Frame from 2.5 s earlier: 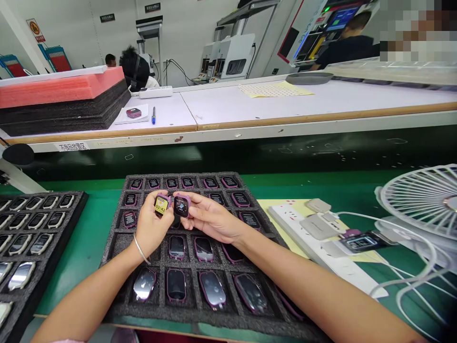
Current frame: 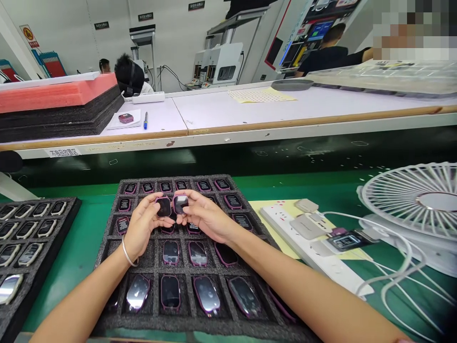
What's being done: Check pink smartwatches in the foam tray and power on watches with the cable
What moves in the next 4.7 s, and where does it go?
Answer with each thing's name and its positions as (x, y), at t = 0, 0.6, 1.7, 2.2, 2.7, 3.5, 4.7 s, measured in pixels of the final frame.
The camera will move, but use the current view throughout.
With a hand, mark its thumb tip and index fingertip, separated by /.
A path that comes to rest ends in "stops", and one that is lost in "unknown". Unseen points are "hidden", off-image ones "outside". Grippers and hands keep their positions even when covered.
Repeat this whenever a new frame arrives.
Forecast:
pink smartwatch: (164, 207) (154, 207) stops
pink smartwatch: (181, 205) (173, 208) (174, 211) stops
left hand: (162, 203)/(162, 195) (165, 210)/(158, 197) stops
right hand: (181, 209)/(176, 195) (178, 209)/(170, 196) (181, 215)/(167, 203) stops

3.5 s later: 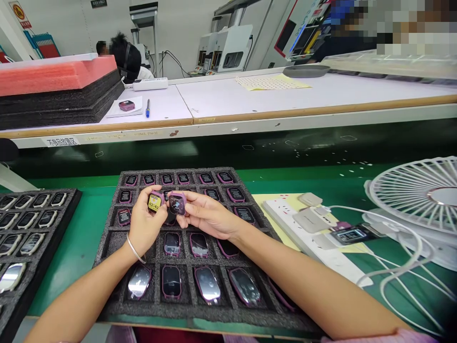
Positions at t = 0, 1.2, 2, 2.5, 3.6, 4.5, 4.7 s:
pink smartwatch: (155, 202) (155, 203) (164, 198) (167, 200) stops
pink smartwatch: (177, 204) (177, 204) (184, 198) stops
left hand: (167, 205)/(161, 188) (167, 205)/(162, 189) (163, 195)/(163, 183) (167, 203)/(165, 189) (171, 208)/(166, 190) (168, 204)/(168, 192) (166, 203)/(167, 192)
right hand: (185, 207)/(169, 195) (185, 208)/(170, 196) (184, 201)/(177, 187) (183, 201)/(177, 188) stops

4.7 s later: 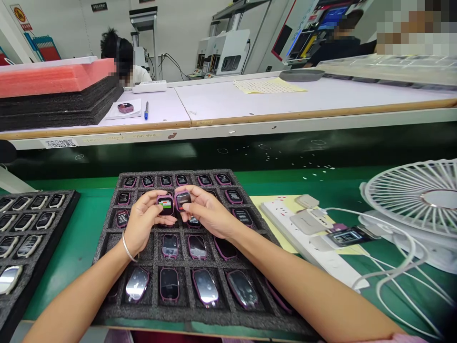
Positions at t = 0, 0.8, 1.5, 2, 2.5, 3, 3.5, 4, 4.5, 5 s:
pink smartwatch: (165, 205) (165, 202) (169, 206) (175, 224) hidden (154, 182) (142, 138) (143, 162) (159, 223) (159, 222)
pink smartwatch: (184, 200) (182, 199) (186, 196) (210, 215) (286, 273) (195, 188) (185, 136) (188, 163) (181, 221) (183, 221)
right hand: (181, 207)/(176, 193) (181, 206)/(176, 191) (188, 193)/(179, 185) unknown

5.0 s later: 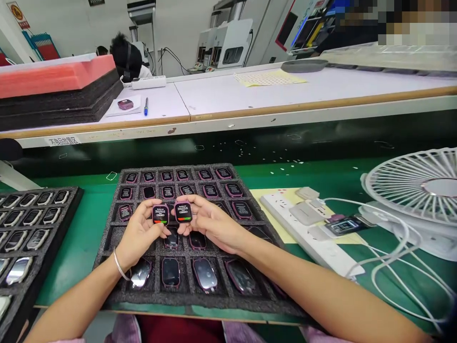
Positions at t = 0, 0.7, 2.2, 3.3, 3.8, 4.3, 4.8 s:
pink smartwatch: (161, 214) (162, 215) (167, 220) (135, 3) (142, 67) (157, 199) (162, 203)
pink smartwatch: (184, 212) (184, 213) (187, 214) outside (188, 58) (177, 197) (181, 201)
left hand: (167, 225)/(162, 203) (171, 226)/(164, 205) (165, 224)/(167, 208) (155, 28)/outside (163, 92)/(139, 28) (166, 206)/(159, 185) (167, 209)/(162, 191)
right hand: (187, 223)/(178, 202) (189, 226)/(178, 202) (184, 222)/(180, 204) (191, 22)/outside (190, 93)/(179, 28) (178, 204)/(171, 186) (181, 209)/(174, 192)

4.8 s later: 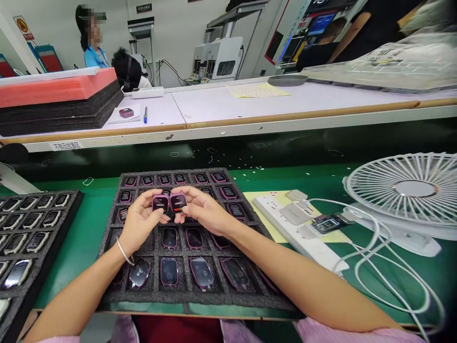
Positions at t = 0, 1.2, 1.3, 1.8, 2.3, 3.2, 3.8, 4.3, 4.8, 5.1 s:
left hand: (166, 209)/(161, 192) (161, 209)/(159, 194) (161, 210)/(158, 194) (160, 210)/(155, 191) (160, 212)/(157, 193) (159, 210)/(156, 195) (156, 206)/(156, 193) (155, 204)/(156, 195) (157, 204)/(157, 199) (167, 218)/(160, 197)
right hand: (179, 209)/(173, 194) (182, 208)/(177, 191) (182, 209)/(178, 192) (175, 219)/(172, 193) (175, 219)/(171, 195) (174, 220)/(170, 196) (177, 215)/(173, 190) (177, 211)/(173, 193) (177, 205)/(176, 200) (181, 210)/(174, 194)

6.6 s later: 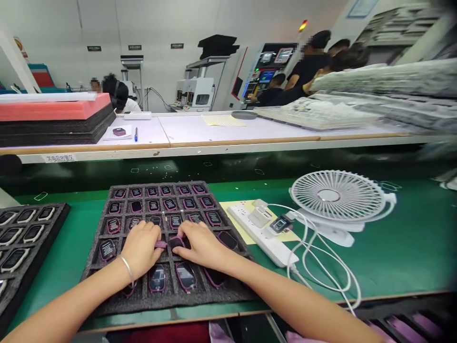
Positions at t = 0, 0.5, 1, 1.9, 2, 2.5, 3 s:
pink smartwatch: (159, 245) (146, 197) (147, 211) stops
pink smartwatch: (177, 244) (163, 199) (162, 210) stops
left hand: (159, 246)/(156, 241) (159, 197)/(152, 193) (153, 214)/(152, 201) stops
right hand: (175, 250)/(180, 242) (164, 196)/(160, 192) (168, 211)/(158, 201) (169, 213)/(158, 203) stops

